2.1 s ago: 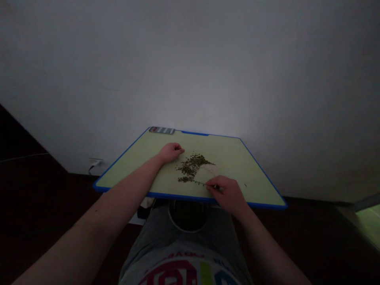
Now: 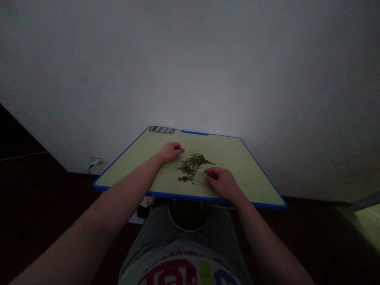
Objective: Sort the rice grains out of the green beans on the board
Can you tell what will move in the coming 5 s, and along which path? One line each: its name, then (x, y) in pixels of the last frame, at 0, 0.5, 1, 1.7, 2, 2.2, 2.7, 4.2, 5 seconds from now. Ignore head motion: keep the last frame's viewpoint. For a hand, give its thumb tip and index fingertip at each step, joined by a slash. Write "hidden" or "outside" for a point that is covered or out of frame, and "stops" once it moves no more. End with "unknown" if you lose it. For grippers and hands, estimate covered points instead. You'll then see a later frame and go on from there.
curved metal tweezers: (205, 173) (201, 182) (212, 178) (207, 183) (201, 188) (203, 183) (203, 184) (204, 183) (201, 181)
right hand: (207, 177)/(204, 172) (203, 185)/(199, 180) (213, 181)/(211, 177) (213, 187)/(205, 185) (206, 191)/(199, 191) (207, 187)/(201, 187) (206, 188)/(200, 187) (205, 184)/(201, 184) (203, 183)/(198, 182)

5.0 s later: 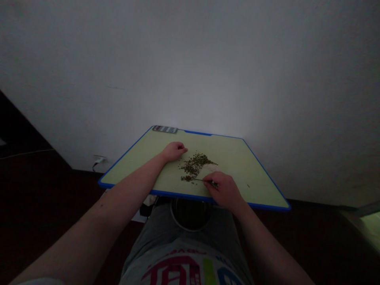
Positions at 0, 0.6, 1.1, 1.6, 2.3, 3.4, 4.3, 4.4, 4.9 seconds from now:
curved metal tweezers: (204, 180) (205, 183) (201, 187) (198, 188) (203, 185) (215, 181) (205, 180) (204, 179) (199, 177)
right hand: (207, 183)/(202, 182) (208, 186)/(204, 185) (204, 189)/(199, 189) (202, 192)/(195, 191) (207, 189)/(201, 188) (216, 183)/(212, 181) (206, 182)/(202, 179) (205, 181)/(202, 179) (200, 179)/(196, 177)

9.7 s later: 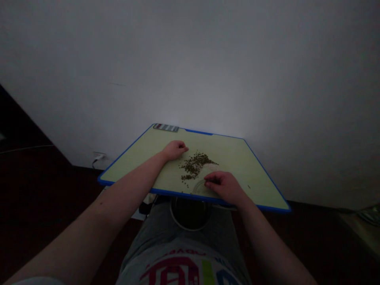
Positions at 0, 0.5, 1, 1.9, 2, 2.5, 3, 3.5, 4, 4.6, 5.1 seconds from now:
curved metal tweezers: (206, 180) (204, 179) (203, 179) (197, 182) (199, 177) (186, 171) (187, 171) (188, 172) (189, 173) (189, 172) (191, 181)
right hand: (207, 184)/(204, 180) (204, 184)/(201, 179) (204, 184)/(201, 180) (197, 185)/(193, 184) (201, 182)/(197, 180) (189, 175)/(183, 173) (190, 175)/(184, 172) (191, 176)/(185, 172) (193, 176)/(187, 174) (192, 176)/(187, 174) (195, 183)/(189, 183)

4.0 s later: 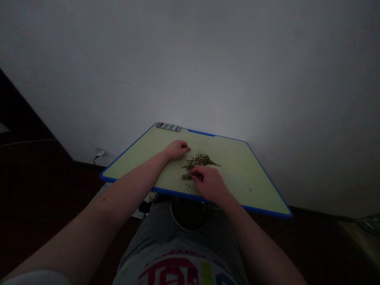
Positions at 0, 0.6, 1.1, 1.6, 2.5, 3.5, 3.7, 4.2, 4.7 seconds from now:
curved metal tweezers: (192, 173) (192, 173) (194, 182) (203, 192) (211, 178) (211, 185) (210, 186) (211, 183) (211, 181)
right hand: (195, 177)/(190, 174) (195, 176)/(190, 175) (198, 184)/(191, 183) (207, 193)/(202, 194) (215, 182)/(210, 179) (213, 187)/(209, 185) (214, 188)/(209, 187) (216, 188)/(209, 184) (215, 185)/(208, 181)

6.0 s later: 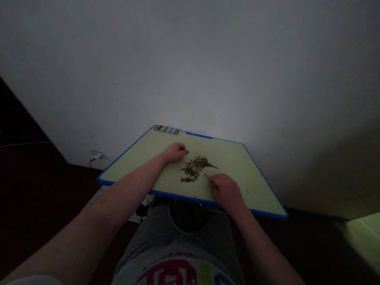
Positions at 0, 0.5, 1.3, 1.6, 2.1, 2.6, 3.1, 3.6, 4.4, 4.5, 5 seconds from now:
curved metal tweezers: (210, 180) (209, 176) (203, 186) (208, 193) (198, 185) (196, 190) (211, 181) (207, 178) (205, 190) (205, 190) (204, 193)
right hand: (213, 183)/(208, 181) (212, 178)/(207, 176) (205, 188)/(200, 187) (211, 194)/(205, 193) (201, 186)/(195, 185) (199, 191)/(193, 190) (214, 182)/(210, 181) (210, 180)/(205, 177) (207, 191)/(202, 190) (207, 192)/(201, 191) (207, 195)/(201, 194)

